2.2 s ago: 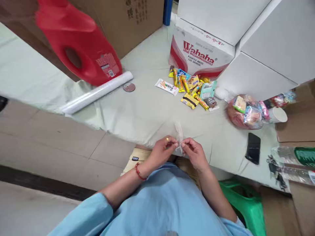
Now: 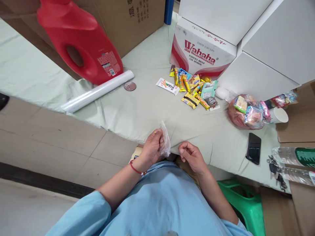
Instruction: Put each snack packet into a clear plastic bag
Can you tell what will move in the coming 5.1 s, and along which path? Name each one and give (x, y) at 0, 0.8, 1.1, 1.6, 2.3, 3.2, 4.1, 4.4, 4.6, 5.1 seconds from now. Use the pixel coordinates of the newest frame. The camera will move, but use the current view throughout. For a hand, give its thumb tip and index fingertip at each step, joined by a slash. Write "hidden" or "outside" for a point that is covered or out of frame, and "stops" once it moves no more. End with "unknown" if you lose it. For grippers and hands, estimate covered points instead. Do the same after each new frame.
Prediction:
clear plastic bag: hidden (169, 138) (166, 135) (167, 133) (177, 141) (175, 142) (173, 145) (175, 141) (183, 148) (177, 139)
right hand: (179, 149)/(180, 151) (178, 149)/(178, 152) (180, 147)/(181, 152) (171, 145)/(174, 145) (203, 142)/(204, 143) (190, 143)/(189, 142) (187, 145)/(185, 140) (190, 146)/(185, 145) (187, 151)/(183, 151) (193, 144)/(192, 145)

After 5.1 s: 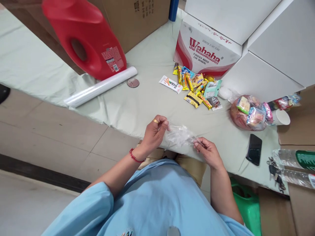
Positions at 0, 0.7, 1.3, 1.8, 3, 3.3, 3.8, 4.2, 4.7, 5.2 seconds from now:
clear plastic bag: (180, 137) (179, 133) (173, 131) (173, 133) (181, 144) (176, 131) (181, 127) (183, 131) (178, 131) (178, 131)
left hand: (169, 121)/(167, 126) (170, 131)/(170, 133) (157, 120)/(154, 126) (157, 122)/(151, 124) (172, 126)/(168, 131) (163, 104)/(163, 108) (172, 118)/(175, 115) (173, 124)/(174, 111) (171, 119)/(171, 107) (171, 119)/(170, 107)
right hand: (195, 142)/(193, 144) (198, 133)/(195, 135) (192, 133)/(193, 135) (195, 133)/(190, 133) (197, 137)/(197, 139) (199, 127)/(197, 124) (199, 125)/(201, 120) (210, 126)/(208, 124) (197, 130)/(200, 122) (172, 91)/(175, 83)

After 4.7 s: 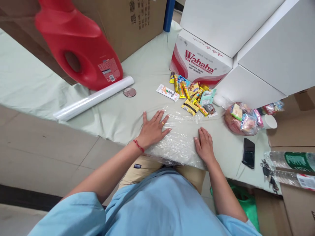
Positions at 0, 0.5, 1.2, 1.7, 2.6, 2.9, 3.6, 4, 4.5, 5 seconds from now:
white snack packet: (168, 92) (164, 91) (176, 132) (175, 130) stops
blue snack packet: (184, 81) (184, 81) (184, 81) (184, 81) (182, 80) (181, 80) (181, 131) (179, 130) (176, 132) (180, 133)
left hand: (170, 128)/(169, 116) (170, 128)/(169, 116) (166, 124)/(169, 116) (166, 124)/(168, 115) (166, 125)/(168, 116) (166, 125)/(168, 116) (166, 125)/(168, 115) (166, 125)/(169, 116) (167, 124)/(168, 115) (154, 134)/(161, 125)
right hand: (196, 137)/(198, 129) (171, 100)/(173, 92) (182, 130)/(180, 127) (180, 135)/(177, 129) (183, 83)/(188, 82) (182, 84)/(186, 82) (183, 139)/(184, 135) (178, 138)/(178, 130) (176, 139)/(175, 132) (186, 148)/(184, 143)

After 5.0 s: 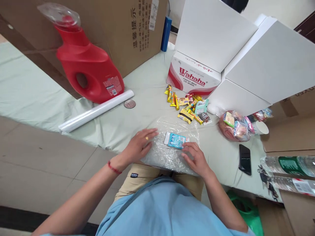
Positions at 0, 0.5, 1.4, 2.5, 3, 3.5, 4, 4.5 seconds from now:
clear plastic bag: (172, 147) (175, 146) (178, 139) (180, 138) (177, 141) (179, 142) (186, 144) (186, 145)
white snack packet: (168, 138) (168, 138) (168, 138) (168, 138) (170, 139) (172, 140) (180, 143) (190, 147)
left hand: (152, 143)/(159, 134) (151, 148)/(153, 150) (160, 126)/(156, 131) (175, 143)/(179, 139) (172, 143)/(175, 142) (161, 140)/(165, 139) (172, 141)/(173, 140) (179, 153)/(183, 144)
right hand: (182, 155)/(180, 151) (195, 158)/(192, 158) (199, 141)/(197, 142) (179, 125)/(179, 125) (180, 146)/(173, 146) (176, 152)/(171, 145) (176, 153)/(170, 146) (196, 148)/(200, 141)

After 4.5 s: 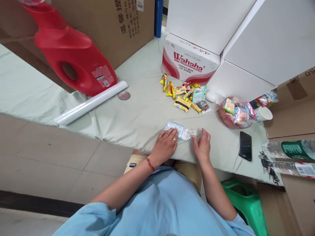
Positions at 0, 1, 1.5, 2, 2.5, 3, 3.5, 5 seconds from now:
clear plastic bag: (180, 132) (169, 126) (193, 125) (236, 106) (240, 103) (265, 108) stops
white snack packet: (183, 133) (190, 128) (193, 125) (236, 106) (240, 103) (265, 108) stops
blue snack packet: (175, 129) (167, 127) hidden hidden hidden hidden hidden hidden
red bowl of wrapped snacks: (235, 113) (235, 113) (235, 113) (235, 113) (235, 113) (242, 115) (252, 119) (261, 111)
left hand: (177, 142)/(180, 133) (165, 151)/(171, 150) (156, 143)/(160, 143) (159, 142)/(162, 141) stops
right hand: (194, 136)/(198, 129) (161, 130)/(169, 125) (197, 129)/(194, 126) (249, 97)/(244, 99) (231, 110)/(231, 107) (232, 126)/(233, 121) (241, 130)/(243, 125) (251, 122)/(253, 117)

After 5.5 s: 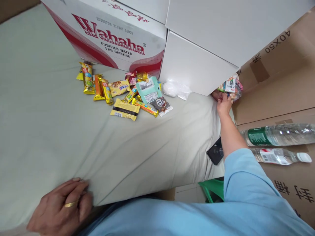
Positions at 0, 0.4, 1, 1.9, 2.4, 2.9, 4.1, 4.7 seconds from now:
red bowl of wrapped snacks: (227, 90) (228, 91) (229, 102) (227, 107) stops
clear plastic bag: (183, 90) (183, 90) (183, 90) (190, 94) (149, 147) (134, 158) (136, 155) (128, 163)
right hand: (219, 100)/(221, 94) (222, 101)/(225, 95) (222, 116)/(225, 112) (184, 102)/(187, 106) (146, 168)/(154, 163) (118, 183)/(130, 175) (130, 179)/(134, 176) (113, 196)/(123, 179)

